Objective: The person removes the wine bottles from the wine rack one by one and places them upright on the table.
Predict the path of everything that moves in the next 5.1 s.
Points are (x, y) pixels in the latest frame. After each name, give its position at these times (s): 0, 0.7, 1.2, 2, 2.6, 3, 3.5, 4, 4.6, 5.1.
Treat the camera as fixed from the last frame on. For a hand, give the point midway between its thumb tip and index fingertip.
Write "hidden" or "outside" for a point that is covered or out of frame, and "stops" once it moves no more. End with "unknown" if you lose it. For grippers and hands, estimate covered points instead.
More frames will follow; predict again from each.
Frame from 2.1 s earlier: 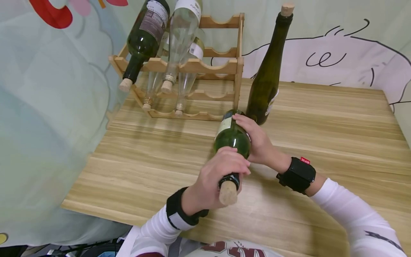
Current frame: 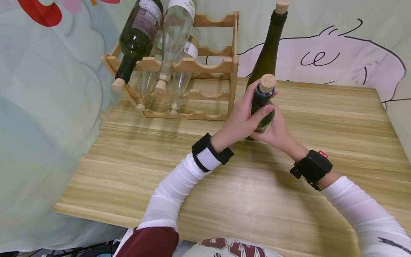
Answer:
green wine bottle with blue neck band: (263, 113) (264, 103) (267, 98) (265, 94) (265, 91) (265, 89) (265, 89) stops
left hand: (262, 95) (265, 74) (267, 67) (265, 62) (265, 57) (266, 55) (266, 55) (265, 55) (253, 70) (229, 80)
right hand: (247, 117) (247, 107) (249, 105) (248, 99) (248, 95) stops

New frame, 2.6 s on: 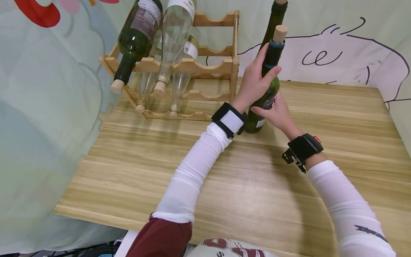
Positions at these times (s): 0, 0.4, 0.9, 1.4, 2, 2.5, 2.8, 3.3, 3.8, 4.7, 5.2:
left hand: (266, 57) (266, 55) (266, 55) (266, 55) (254, 70) (229, 81) (212, 82) (188, 81) (167, 76) (166, 67) (166, 67)

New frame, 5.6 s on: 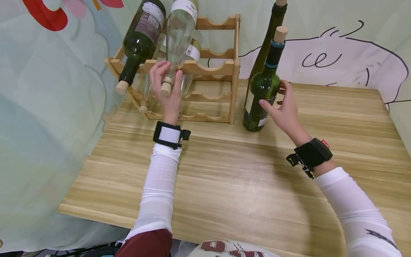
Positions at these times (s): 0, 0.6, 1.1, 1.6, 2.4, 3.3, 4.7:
clear wine bottle with white label: (179, 37) (178, 38) (178, 38) (177, 41) (174, 45) (172, 52) (165, 67)
left hand: (169, 69) (168, 70) (168, 70) (165, 73) (164, 81) (159, 93) (150, 112)
right hand: (260, 91) (238, 79) (214, 67) (214, 66) unknown

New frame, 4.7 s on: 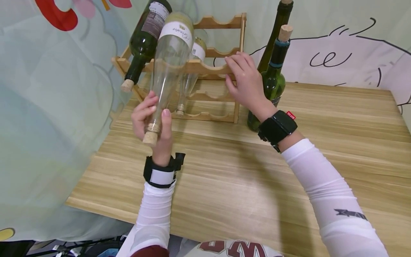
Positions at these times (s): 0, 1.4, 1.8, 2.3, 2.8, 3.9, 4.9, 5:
clear wine bottle with white label: (169, 66) (166, 77) (165, 81) (163, 84) (159, 90) (149, 108) (188, 129) (190, 129)
left hand: (154, 110) (153, 128) (150, 133) (147, 139) (143, 148) (122, 172) (139, 173) (142, 172)
right hand: (218, 67) (218, 67) (218, 67) (218, 68) (217, 68) (217, 70) (199, 114) (201, 114)

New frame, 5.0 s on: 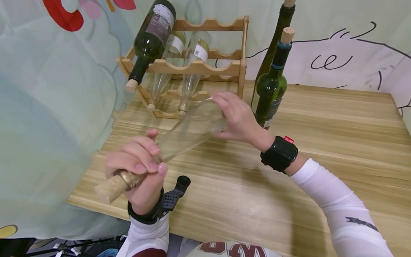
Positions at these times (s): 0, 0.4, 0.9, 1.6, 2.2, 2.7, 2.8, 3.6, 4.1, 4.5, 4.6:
clear wine bottle with white label: (193, 128) (200, 134) (214, 140) (225, 142) (234, 136) (241, 128) (244, 126) (256, 116) (264, 110) stops
left hand: (147, 169) (163, 159) (186, 148) (202, 143) (219, 119) (234, 99) (238, 97) (264, 83) (273, 78) (273, 76) (273, 74)
right hand: (204, 114) (212, 123) (223, 135) (230, 142) (232, 139) (236, 135) (237, 135) (244, 131) (248, 129) (248, 127) (248, 125)

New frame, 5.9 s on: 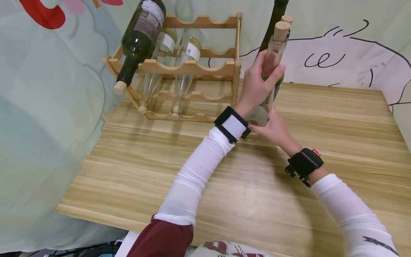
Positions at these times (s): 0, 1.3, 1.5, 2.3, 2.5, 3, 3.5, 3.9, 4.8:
left hand: (271, 63) (271, 61) (268, 63) (218, 97) (208, 100) (197, 105) (180, 103) (169, 96) (171, 97)

